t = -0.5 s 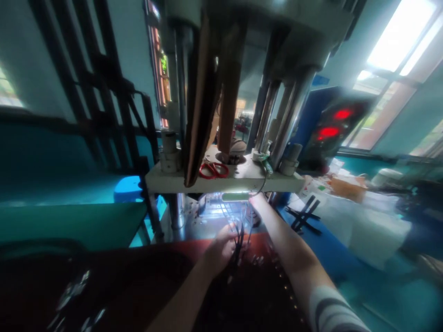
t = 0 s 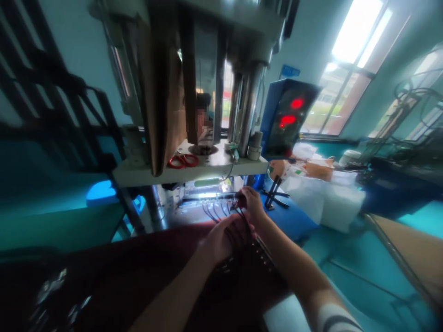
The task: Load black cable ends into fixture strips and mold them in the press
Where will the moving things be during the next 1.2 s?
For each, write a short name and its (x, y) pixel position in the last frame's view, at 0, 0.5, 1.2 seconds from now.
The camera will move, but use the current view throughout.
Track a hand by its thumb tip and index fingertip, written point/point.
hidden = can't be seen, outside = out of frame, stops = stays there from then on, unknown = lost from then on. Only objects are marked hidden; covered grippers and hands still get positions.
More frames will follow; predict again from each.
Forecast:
bundle of black cables: (234, 234) (257, 260) (191, 226)
metal fixture strip: (220, 196) (256, 196) (268, 228)
left hand: (237, 214)/(248, 217) (279, 268)/(272, 290) (197, 210)/(200, 221)
right hand: (241, 188)/(240, 191) (283, 197)/(280, 203) (285, 242)/(282, 238)

